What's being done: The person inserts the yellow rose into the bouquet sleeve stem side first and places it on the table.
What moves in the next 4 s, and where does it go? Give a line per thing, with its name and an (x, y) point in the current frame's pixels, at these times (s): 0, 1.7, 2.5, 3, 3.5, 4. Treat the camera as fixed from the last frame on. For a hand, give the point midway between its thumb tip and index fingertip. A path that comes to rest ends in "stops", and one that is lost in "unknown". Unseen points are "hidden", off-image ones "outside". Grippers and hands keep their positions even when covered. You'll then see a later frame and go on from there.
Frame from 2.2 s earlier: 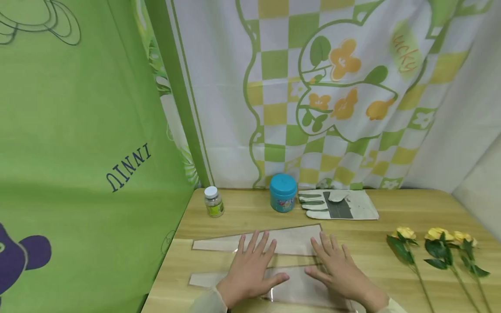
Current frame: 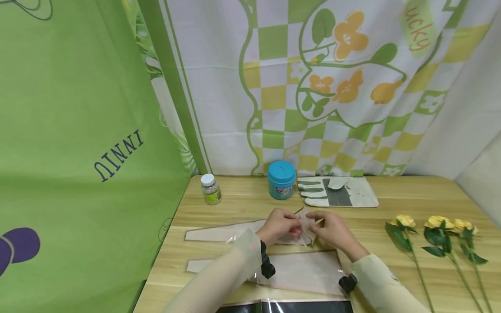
yellow rose: (408, 243) (410, 246) (367, 189) (364, 190) (359, 197) (354, 202)
left hand: (304, 221) (312, 219) stops
right hand: (309, 220) (411, 247) (369, 194) (364, 195) (358, 199) (352, 204)

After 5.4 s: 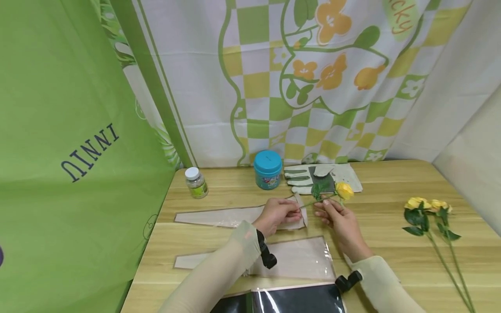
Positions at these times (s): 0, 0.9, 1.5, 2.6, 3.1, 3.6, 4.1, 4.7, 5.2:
yellow rose: (322, 197) (314, 202) (309, 199) (305, 205) (301, 205) (300, 207) (299, 206) (299, 209) (280, 211)
right hand: (324, 199) (318, 202) (323, 198) (322, 200) (325, 202) (318, 205) (315, 204) (309, 208) (307, 209)

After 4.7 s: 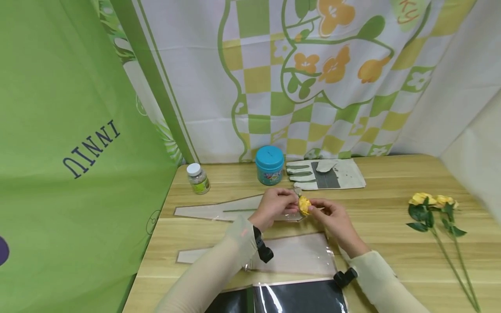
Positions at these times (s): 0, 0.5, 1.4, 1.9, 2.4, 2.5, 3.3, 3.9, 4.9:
yellow rose: (301, 205) (282, 208) (265, 206) stops
pale pink bouquet sleeve: (273, 254) (273, 254) (273, 254) (273, 254) (273, 254) (273, 254) (273, 254) (276, 253) (251, 252)
left hand: (301, 197) (303, 198) (300, 196) (290, 192) (274, 197) (273, 198) (292, 241) (303, 266) (294, 265)
right hand: (311, 205) (309, 205) (305, 208) (304, 204) (301, 207) (302, 208) (343, 242) (355, 261) (322, 245)

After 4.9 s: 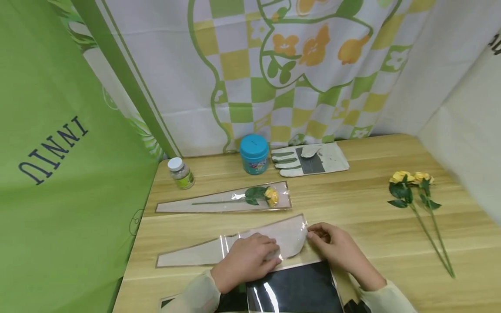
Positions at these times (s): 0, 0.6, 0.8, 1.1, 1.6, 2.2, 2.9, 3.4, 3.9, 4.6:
pale pink bouquet sleeve: (237, 248) (233, 250) (225, 249) (222, 248) (222, 244) (224, 245) (222, 243) stops
left hand: (283, 253) (283, 245) (282, 235) (284, 231) (276, 231) (277, 230) (281, 226) stops
right hand: (309, 231) (299, 229) (292, 233) (287, 236) (286, 235) (289, 232) (287, 233) (291, 232) (394, 194) unknown

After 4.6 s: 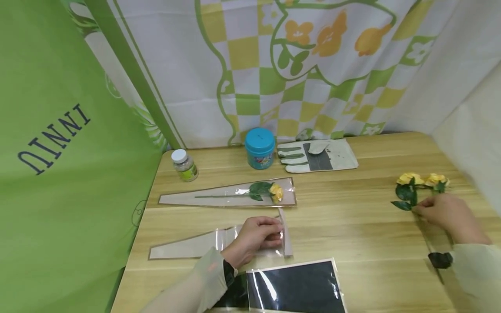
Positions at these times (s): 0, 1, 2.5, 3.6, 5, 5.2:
yellow rose: hidden (360, 193) (332, 211) (315, 217) (308, 215) (304, 216)

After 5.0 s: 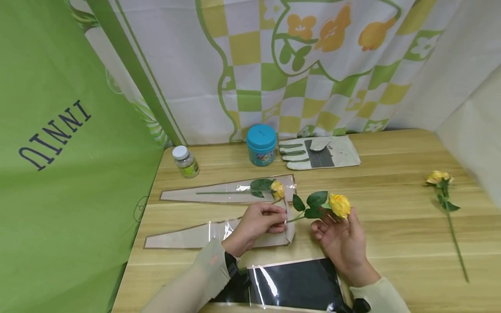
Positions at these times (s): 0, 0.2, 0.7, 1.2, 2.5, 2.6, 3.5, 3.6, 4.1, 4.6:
yellow rose: (308, 213) (304, 213) (299, 215) (296, 215) (290, 219) (291, 219) (268, 222) (266, 222) (257, 223) (250, 224)
right hand: (341, 206) (334, 207) (325, 209) (319, 212) (312, 213) (311, 213) (302, 215) (300, 216) (296, 220) (293, 223)

